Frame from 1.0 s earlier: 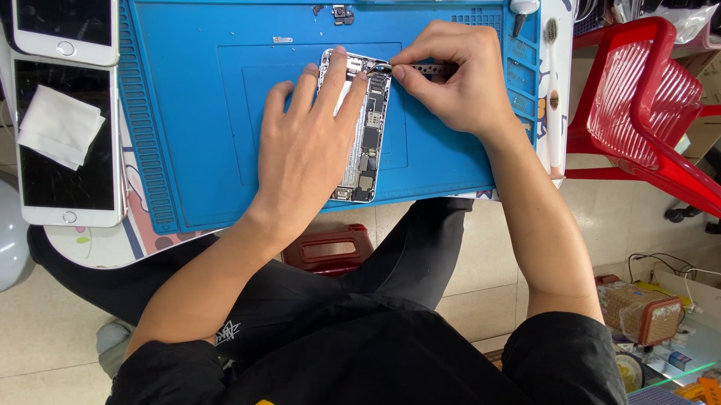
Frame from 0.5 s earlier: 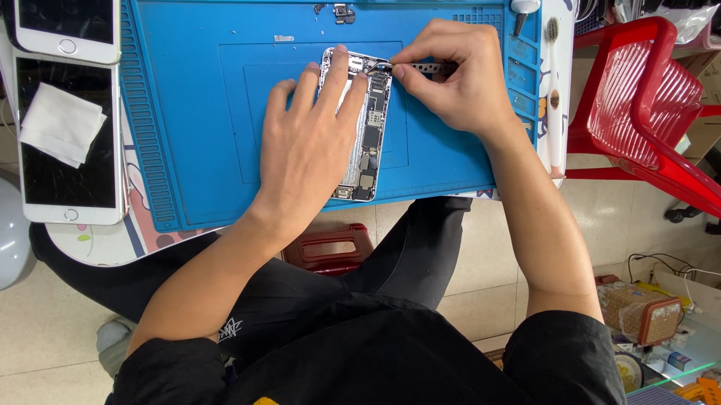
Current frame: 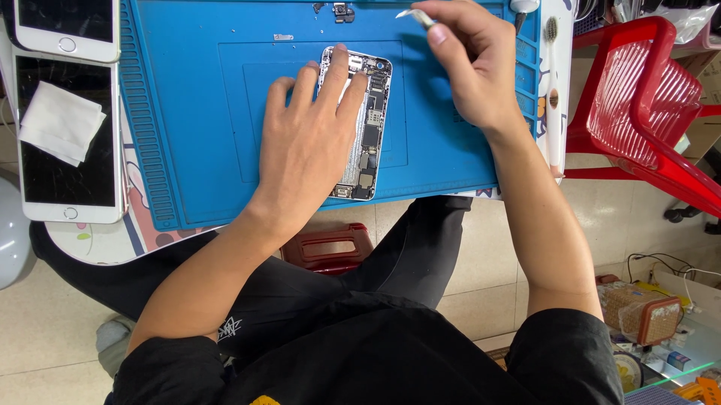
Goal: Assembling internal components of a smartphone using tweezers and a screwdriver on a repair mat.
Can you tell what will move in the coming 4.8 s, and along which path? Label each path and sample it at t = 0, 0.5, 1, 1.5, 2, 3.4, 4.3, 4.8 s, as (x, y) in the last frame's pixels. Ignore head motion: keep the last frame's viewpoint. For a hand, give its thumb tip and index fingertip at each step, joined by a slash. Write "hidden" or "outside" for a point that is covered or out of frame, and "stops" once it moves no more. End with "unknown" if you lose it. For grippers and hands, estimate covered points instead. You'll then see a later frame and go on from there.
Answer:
curved metal tweezers: (426, 19) (481, 12) (411, 35) (410, 44) (409, 46) (406, 45) (404, 48) (435, 34)
right hand: (434, 32)/(413, 14) (448, 20)/(454, 29) (381, 40)/(380, 58) (380, 46)/(380, 62) (378, 47)/(380, 61) (374, 47)/(376, 64) (373, 48)/(376, 73) (407, 30)/(385, 48)

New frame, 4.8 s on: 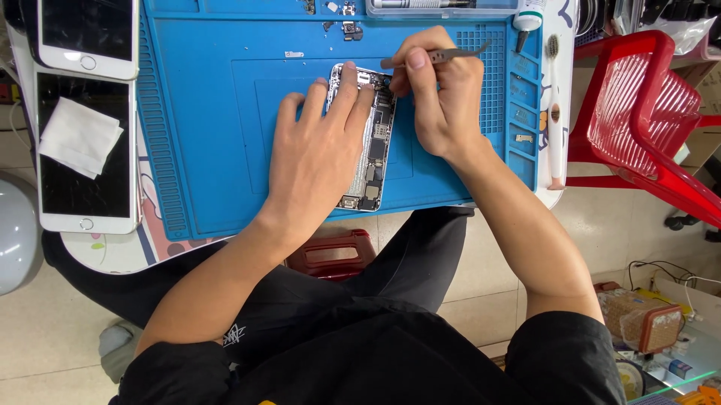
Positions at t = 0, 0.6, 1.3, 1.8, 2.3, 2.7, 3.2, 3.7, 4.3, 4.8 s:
curved metal tweezers: (442, 55) (409, 82) (408, 82) (408, 79) (411, 77) (409, 76) (420, 69) (485, 43) (460, 43) (447, 34)
right hand: (415, 52)/(392, 66) (374, 74)/(391, 71) (374, 76)/(391, 69) (372, 77)/(392, 69) (374, 76)/(394, 67) (371, 75)/(392, 67) (393, 65)/(406, 52) (486, 32)/(439, 22) (455, 37)/(447, 26) (422, 94)/(444, 21)

